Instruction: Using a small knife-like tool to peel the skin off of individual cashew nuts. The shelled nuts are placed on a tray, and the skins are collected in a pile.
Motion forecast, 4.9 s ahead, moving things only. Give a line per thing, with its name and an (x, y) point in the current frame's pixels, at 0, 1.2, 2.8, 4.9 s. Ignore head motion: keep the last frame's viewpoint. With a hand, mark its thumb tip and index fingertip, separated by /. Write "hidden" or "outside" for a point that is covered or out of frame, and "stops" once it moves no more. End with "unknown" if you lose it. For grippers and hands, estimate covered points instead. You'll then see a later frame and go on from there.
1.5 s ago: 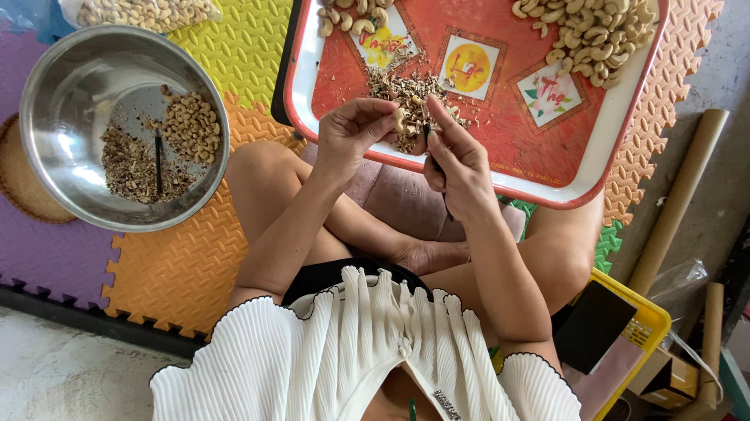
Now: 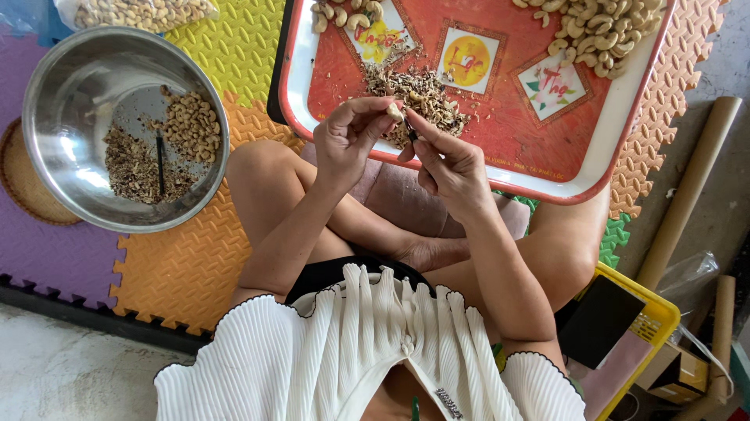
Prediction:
small black-handled peeling knife: (414, 139) (413, 138) (416, 132) (446, 139)
left hand: (391, 118)/(389, 101) (394, 119)/(386, 106) (395, 121)/(387, 109) outside
right hand: (418, 145)/(413, 113) (417, 143)/(413, 109) (419, 138)/(418, 105) (448, 149)/(438, 120)

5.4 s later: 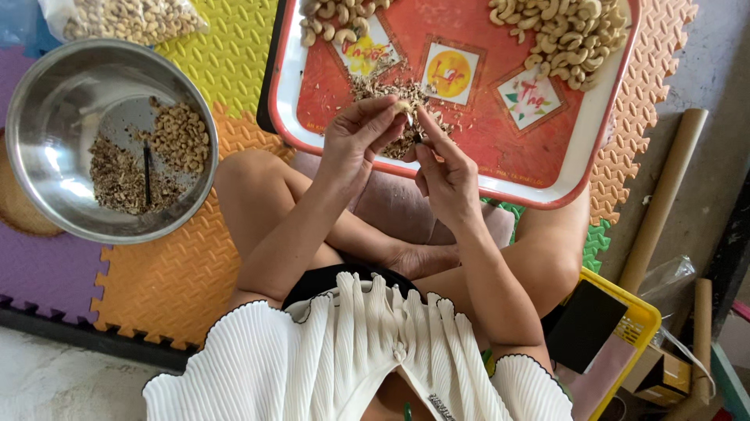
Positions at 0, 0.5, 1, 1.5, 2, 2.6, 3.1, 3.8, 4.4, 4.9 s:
small black-handled peeling knife: (418, 140) (404, 143) (409, 141) (399, 142) (397, 145) (398, 142) (399, 140) (411, 153) (420, 164) (397, 138)
cashew nut: (403, 106) (394, 123) (391, 121) (388, 118) (384, 122) (386, 118) (383, 121) (384, 125) (386, 114) (387, 113)
left hand: (391, 111)/(392, 100) (390, 134)/(386, 118) (387, 133)/(382, 117) (384, 130)/(379, 112) (378, 133)/(375, 116) (384, 128)/(378, 113) (381, 131)/(375, 114) (388, 142)/(378, 126) (384, 128)/(381, 110) (378, 119)/(380, 104)
right hand: (423, 148)/(425, 112) (407, 150)/(409, 112) (414, 140)/(409, 109) (401, 148)/(406, 108) (399, 152)/(399, 112) (409, 137)/(403, 100) (401, 145)/(396, 111) (403, 149)/(399, 112) (413, 135)/(407, 104) (401, 146)/(406, 101)

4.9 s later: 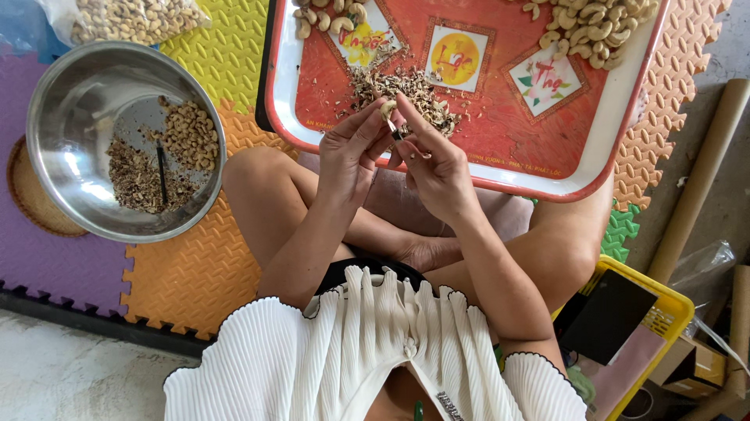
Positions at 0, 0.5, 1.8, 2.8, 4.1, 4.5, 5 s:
left hand: (379, 115)/(380, 99) (377, 118)/(385, 104) (374, 111)/(380, 89) (383, 113)/(387, 104) (380, 108)/(387, 103) (386, 128)/(368, 98) outside
right hand: (402, 144)/(405, 97) (402, 145)/(399, 99) (419, 135)/(420, 91) (411, 142)/(396, 101) (414, 131)/(405, 94) (425, 136)/(414, 100) (421, 146)/(415, 113)

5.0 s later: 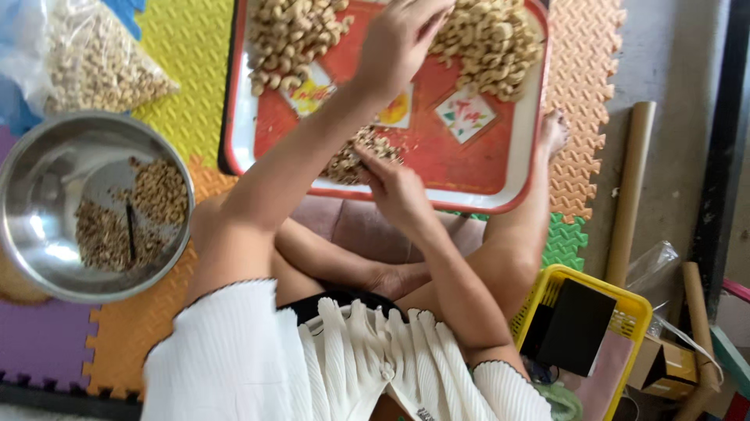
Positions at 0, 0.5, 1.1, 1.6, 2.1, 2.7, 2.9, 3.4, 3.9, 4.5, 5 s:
small black-handled peeling knife: hidden (374, 169) (371, 150) (341, 170) (352, 160) (407, 164) (391, 164) (354, 158) (322, 184) stops
cashew nut: hidden hidden hidden (323, 147) (320, 151) (315, 151) (314, 151) (310, 151) (317, 161) (317, 160) (311, 154)
left hand: (443, 14)/(449, 8) (343, 4)/(338, 30) (344, 17)/(344, 11) (315, 151)/(318, 138) (314, 153)/(318, 137) (335, 173)/(331, 171) (339, 175)/(332, 171) (303, 158)/(304, 147) (307, 167)/(305, 151) (311, 166)/(305, 153) (310, 160)/(299, 150)
right hand: (364, 174)/(354, 146) (365, 170)/(369, 162) (380, 160)/(369, 129) (347, 176)/(334, 148) (358, 166)/(346, 139) (401, 135)/(396, 110) (381, 143)/(378, 116) (356, 166)/(347, 142) (328, 187)/(319, 151) (321, 182)/(306, 145) (331, 181)/(304, 146)

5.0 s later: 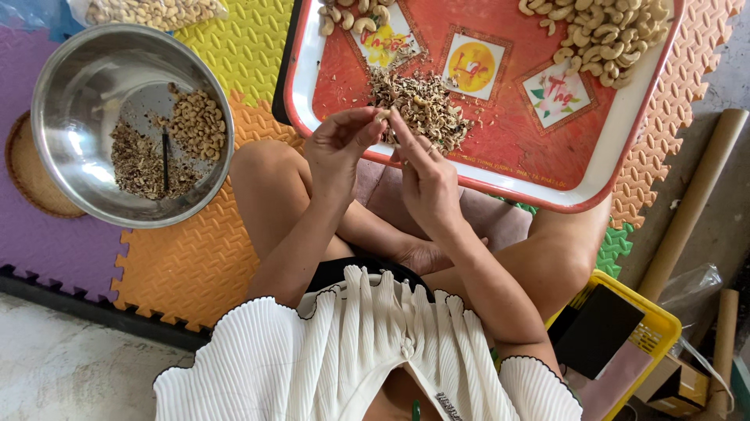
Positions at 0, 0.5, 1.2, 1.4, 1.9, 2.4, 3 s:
cashew nut: (382, 116) (382, 128) (377, 137) (381, 133) (376, 141) (378, 133) (387, 121)
left hand: (380, 123)/(369, 110) (377, 137)/(370, 118) (378, 148)/(366, 112) (380, 143)/(366, 107) (374, 149)/(365, 113) (375, 143)/(364, 110) (383, 130)/(383, 109)
right hand: (405, 151)/(390, 109) (397, 158)/(397, 114) (395, 161)/(388, 119) (394, 162)/(393, 114) (391, 169)/(383, 129) (395, 162)/(384, 122) (405, 147)/(399, 116)

